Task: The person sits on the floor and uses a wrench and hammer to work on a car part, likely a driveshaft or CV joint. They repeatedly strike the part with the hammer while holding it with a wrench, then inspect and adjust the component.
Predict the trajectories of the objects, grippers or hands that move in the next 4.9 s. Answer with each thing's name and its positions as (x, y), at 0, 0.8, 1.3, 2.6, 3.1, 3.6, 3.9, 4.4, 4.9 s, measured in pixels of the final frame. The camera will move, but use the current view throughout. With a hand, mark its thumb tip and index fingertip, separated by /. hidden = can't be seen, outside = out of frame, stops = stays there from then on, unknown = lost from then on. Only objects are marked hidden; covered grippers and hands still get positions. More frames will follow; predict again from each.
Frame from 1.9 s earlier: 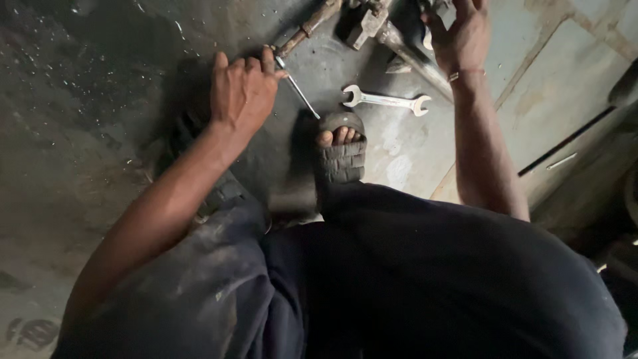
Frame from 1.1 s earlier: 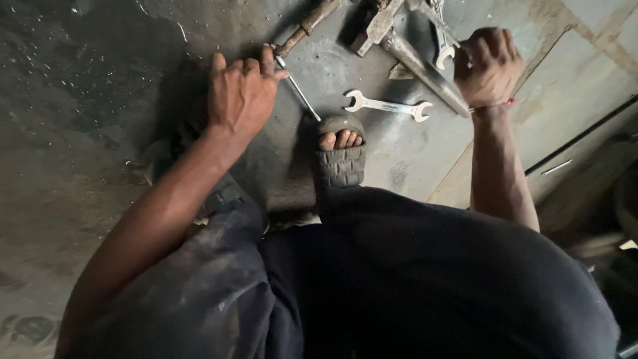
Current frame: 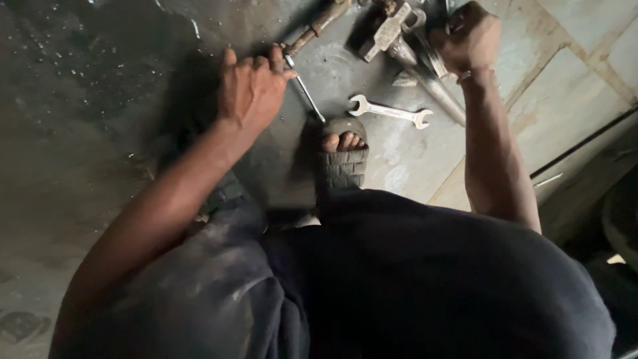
large open-end wrench: (451, 25) (355, 53) (348, 50) (356, 42) (384, 77) (444, 47) (409, 38) (379, 49) (381, 45)
left hand: (291, 73)/(273, 48) (292, 75)/(275, 47) (292, 72)/(276, 46) (290, 75)/(272, 49) (287, 71)/(272, 47) (291, 72)/(273, 46) (291, 71)/(273, 45) (289, 68)/(272, 43) (297, 78)/(278, 24)
right hand: (438, 34)/(453, 22) (366, 73)/(357, 52) (350, 63)/(348, 40) (358, 58)/(358, 36) (400, 69)/(375, 68) (435, 50)/(458, 36) (401, 39)/(419, 37) (375, 53)/(375, 41) (405, 65)/(391, 52)

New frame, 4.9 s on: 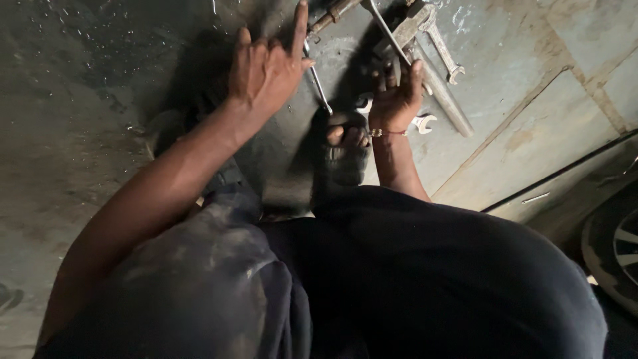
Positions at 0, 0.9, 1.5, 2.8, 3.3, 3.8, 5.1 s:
tie rod with rubber boot: (305, 33) (305, 43) (309, 52) (314, 52) (313, 53) (315, 55) (331, 30)
small silver open-end wrench: (317, 80) (317, 85) (320, 91) (323, 90) (322, 89) (323, 90) (331, 87)
large open-end wrench: (396, 45) (401, 59) (410, 66) (388, 72) (432, 77) (413, 50) (397, 41)
left hand: (310, 67)/(298, 11) (315, 63)/(298, 32) (318, 69)/(297, 57) (320, 73)/(302, 54) (320, 73)/(302, 49) (320, 75)/(305, 51) (334, 74)/(355, 31)
right hand: (418, 68)/(404, 54) (409, 67)/(406, 72) (415, 76)/(416, 76) (391, 97)/(386, 95) (442, 105)/(447, 105) (439, 73)/(428, 73) (385, 80)/(409, 44)

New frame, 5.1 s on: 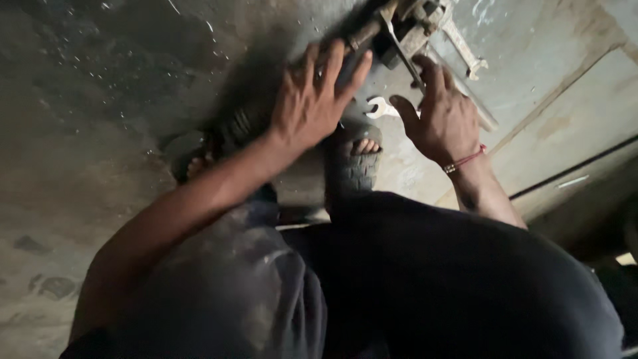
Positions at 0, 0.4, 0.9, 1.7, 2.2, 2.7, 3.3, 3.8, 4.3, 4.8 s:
tie rod with rubber boot: (337, 55) (340, 61) (334, 67) (330, 64) (328, 69) (334, 81) (339, 116) (333, 110) (336, 82) (336, 93)
large open-end wrench: (407, 62) (410, 70) (407, 71) (400, 64) (444, 107) (405, 96) (412, 106) (414, 131) (406, 119) (407, 104)
left hand: (342, 94)/(360, 59) (346, 89)/(325, 54) (349, 102)/(336, 63) (347, 83)/(331, 42) (339, 83)/(322, 69) (351, 97)/(331, 76) (354, 132)/(330, 112) (351, 124)/(328, 104) (350, 104)/(328, 86) (354, 113)/(327, 86)
right hand: (394, 102)/(420, 64) (406, 117)/(447, 63) (398, 101)/(466, 35) (403, 85)/(412, 78) (448, 131)/(459, 111) (407, 117)/(412, 99) (401, 97)/(400, 93) (419, 134)/(414, 132) (413, 149)/(417, 123) (399, 125)/(407, 101)

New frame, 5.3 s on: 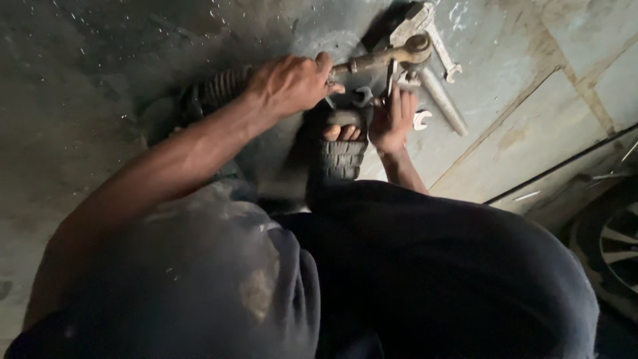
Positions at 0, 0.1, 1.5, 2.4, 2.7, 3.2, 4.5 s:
tie rod with rubber boot: (324, 72) (325, 78) (329, 50) (317, 58) (318, 57) (319, 57) (294, 13)
small silver open-end wrench: (329, 101) (330, 107) (326, 92) (325, 92) (326, 93) (325, 92) (330, 74)
large open-end wrench: (390, 88) (391, 90) (386, 118) (390, 98) (358, 85) (350, 77) (394, 99)
left hand: (340, 91)/(315, 67) (342, 91)/(317, 62) (339, 70)/(317, 47) (332, 66)/(317, 45) (332, 67)/(312, 51) (332, 66)/(312, 48) outside
right hand: (378, 100)/(392, 78) (379, 94)/(395, 76) (389, 137)/(393, 128) (385, 109)/(394, 103) (366, 107)/(371, 97) (355, 100)/(363, 93) (419, 87)/(424, 84)

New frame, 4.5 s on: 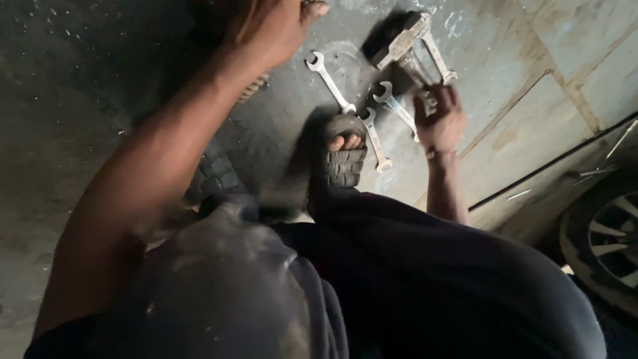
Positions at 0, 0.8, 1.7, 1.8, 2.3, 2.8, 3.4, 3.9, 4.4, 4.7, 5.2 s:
tie rod with rubber boot: (294, 20) (297, 9) (292, 12) (292, 12) (303, 30) (303, 49) (266, 56) (249, 78) (271, 63) (288, 32) (292, 35)
shiny open-end wrench: (376, 141) (376, 141) (376, 141) (376, 141) (376, 141) (376, 141) (376, 141) (376, 141) (372, 136) (419, 164) (429, 27)
dull steel open-end wrench: (437, 56) (456, 45) (337, 27) (335, 27) (398, 53) (406, 52) (408, 47) (389, 115) stops
left hand: (323, 7)/outside (313, 15)/outside (297, 22)/(290, 6) (298, 26)/(288, 11) (322, 32)/(309, 21) (327, 31)/(326, 45) (312, 23)/(298, 17) (281, 32)/(271, 35) (305, 34)/(294, 17) (310, 32)/(292, 21) (312, 37)/(300, 27)
right hand: (418, 91)/(423, 88) (453, 54)/(457, 51) (352, 46)/(347, 19) (347, 47)/(344, 20) (401, 58)/(407, 43) (419, 66)/(434, 52) (411, 33)/(426, 11) (398, 139)/(403, 137) (374, 166)/(387, 153) (433, 201)/(435, 184) (410, 40)/(400, 40)

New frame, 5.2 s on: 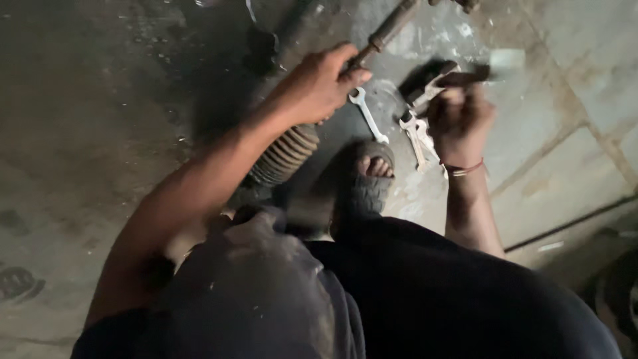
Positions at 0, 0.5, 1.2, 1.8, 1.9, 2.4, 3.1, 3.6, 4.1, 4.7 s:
tie rod with rubber boot: (349, 68) (356, 56) (351, 40) (342, 40) (341, 41) (343, 48) (324, 52) (327, 55) (329, 58) (350, 60)
shiny open-end wrench: (477, 74) (400, 55) (390, 46) (387, 47) (385, 49) (378, 58) (376, 63) (377, 66) (378, 71) (384, 83)
left hand: (367, 72)/(356, 62) (375, 64)/(359, 57) (369, 47)/(369, 24) (372, 36)/(358, 31) (368, 40)/(354, 32) (360, 53)/(351, 40) (356, 55)/(354, 52) (360, 53)/(353, 47) (335, 52)/(336, 34) (359, 65)/(352, 35)
right hand: (454, 82)/(444, 81) (392, 67)/(403, 67) (380, 55)/(392, 51) (380, 58)/(384, 54) (380, 58)/(385, 54) (377, 66)/(383, 65) (374, 72)/(378, 73) (374, 73)/(380, 68) (373, 83)/(382, 73) (388, 101)/(391, 95)

